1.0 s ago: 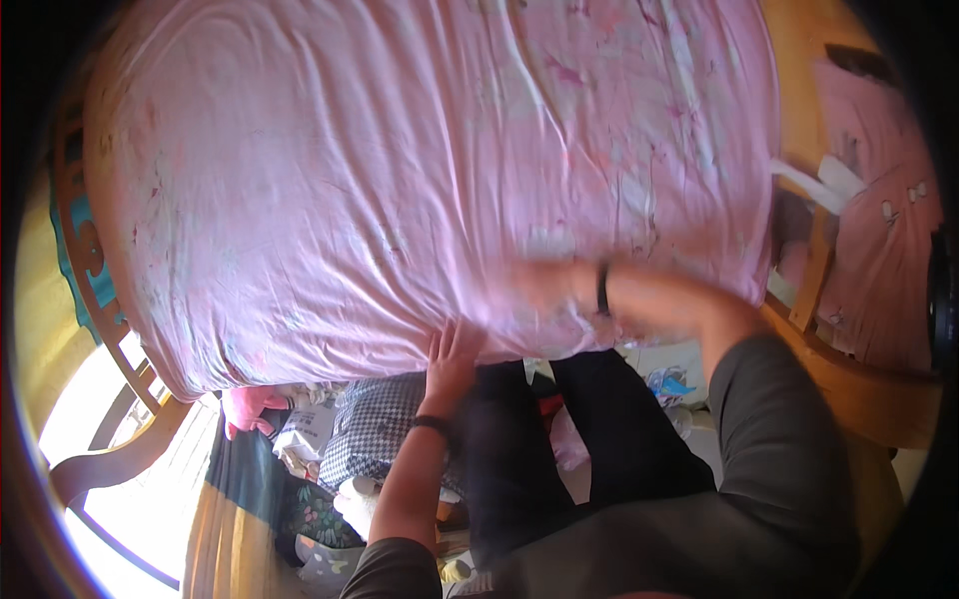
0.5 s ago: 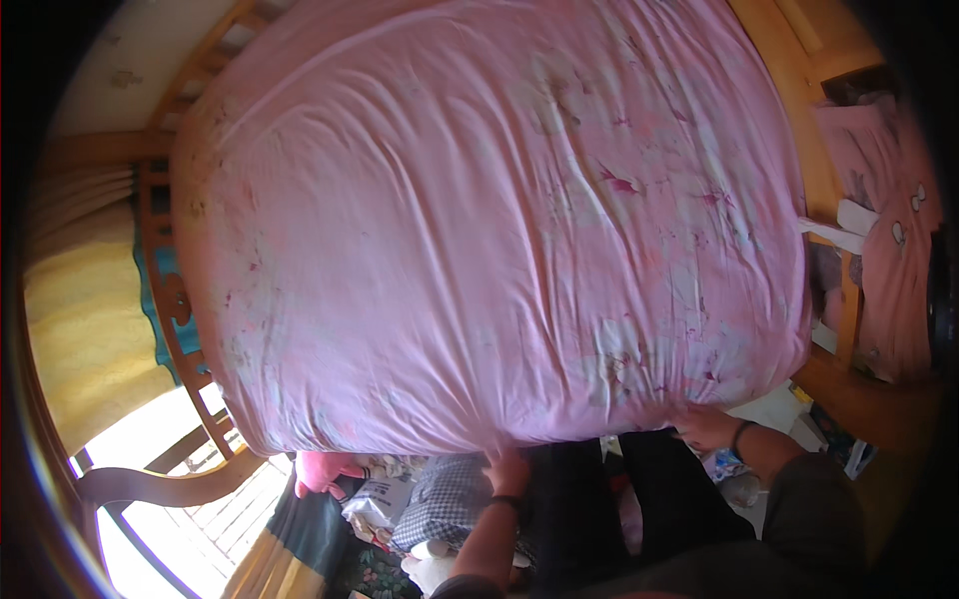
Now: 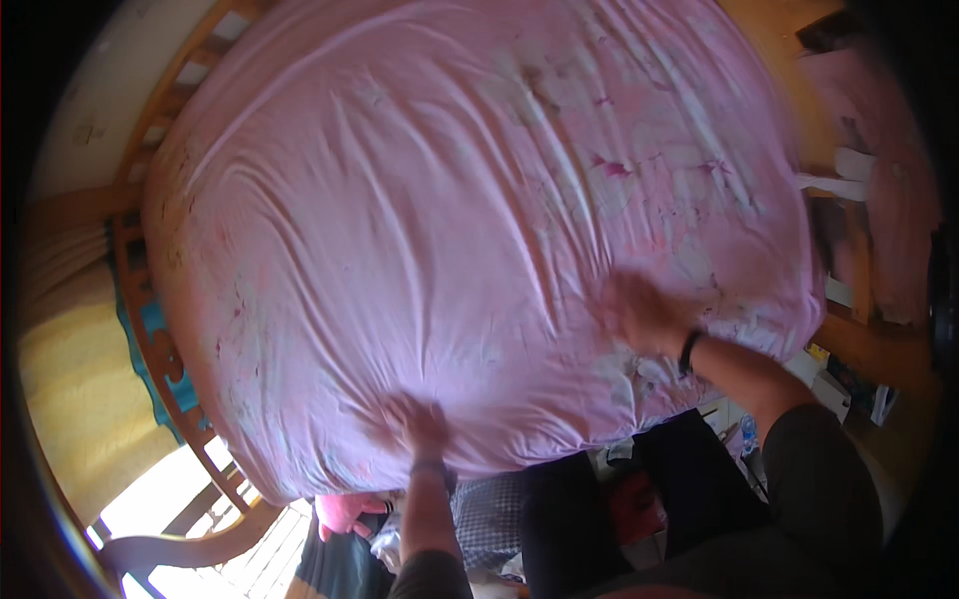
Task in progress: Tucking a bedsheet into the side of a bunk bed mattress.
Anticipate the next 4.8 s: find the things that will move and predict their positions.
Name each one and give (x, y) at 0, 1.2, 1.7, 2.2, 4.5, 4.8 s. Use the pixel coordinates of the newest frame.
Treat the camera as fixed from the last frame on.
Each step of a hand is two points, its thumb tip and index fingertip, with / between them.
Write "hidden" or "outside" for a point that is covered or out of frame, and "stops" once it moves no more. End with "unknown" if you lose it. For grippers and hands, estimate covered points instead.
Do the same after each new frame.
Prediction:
pink floral bedsheet: (442, 217) (514, 121) (443, 132) (407, 80) (388, 102) (416, 156)
left hand: (430, 403)/(393, 391) (590, 162)/(524, 139) (619, 181)/(535, 156) (463, 61)/(470, 71) (305, 104)/(289, 116) (371, 238)/(344, 259)
right hand: (609, 331)/(595, 304) (708, 131)/(721, 86) (627, 57)/(671, 37) (618, 80)/(665, 47) (654, 97)/(697, 65) (681, 101)/(713, 66)

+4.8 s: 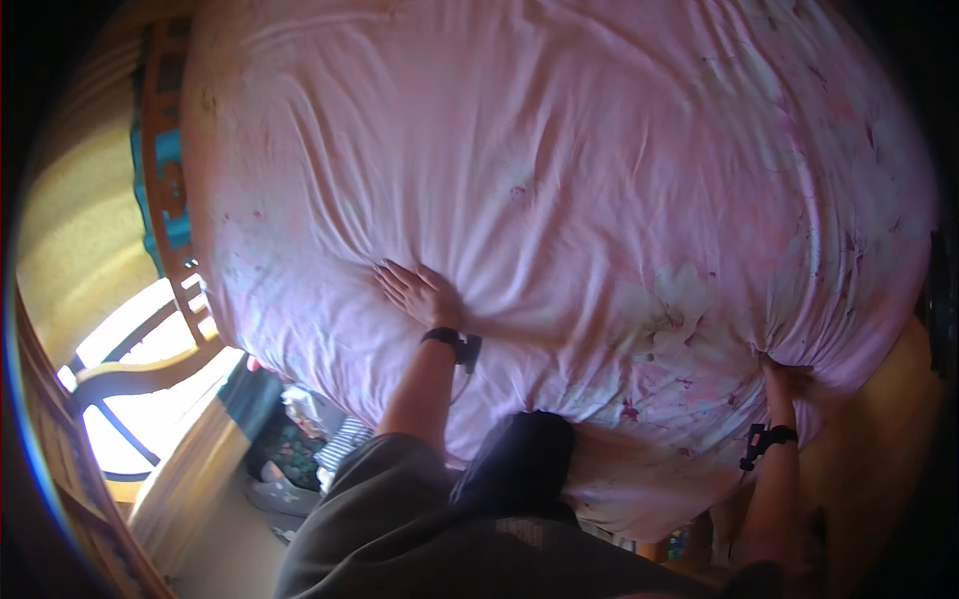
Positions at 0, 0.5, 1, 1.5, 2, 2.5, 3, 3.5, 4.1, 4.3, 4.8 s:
pink floral bedsheet: (532, 187) (480, 278) (419, 339) (339, 321) (291, 322) (374, 270) (455, 280) (559, 293) (572, 456) (610, 496) outside
left hand: (425, 259)/(389, 256) (419, 247)/(379, 244) (419, 260)/(386, 246) (332, 395)/(324, 386) (282, 351)/(267, 338) (260, 339)/(248, 327) (318, 344)/(308, 327) (386, 412)/(381, 407) (534, 489)/(546, 472) (531, 507)/(540, 495) outside
right hand: (768, 349)/(814, 366) (798, 338)/(826, 351) (537, 477)/(541, 463) (381, 320)/(369, 302) (314, 395)/(313, 391) (323, 430)/(322, 424) (449, 485)/(451, 480) (613, 524)/(628, 526) (678, 497)/(679, 494) (674, 516)/(682, 516) outside

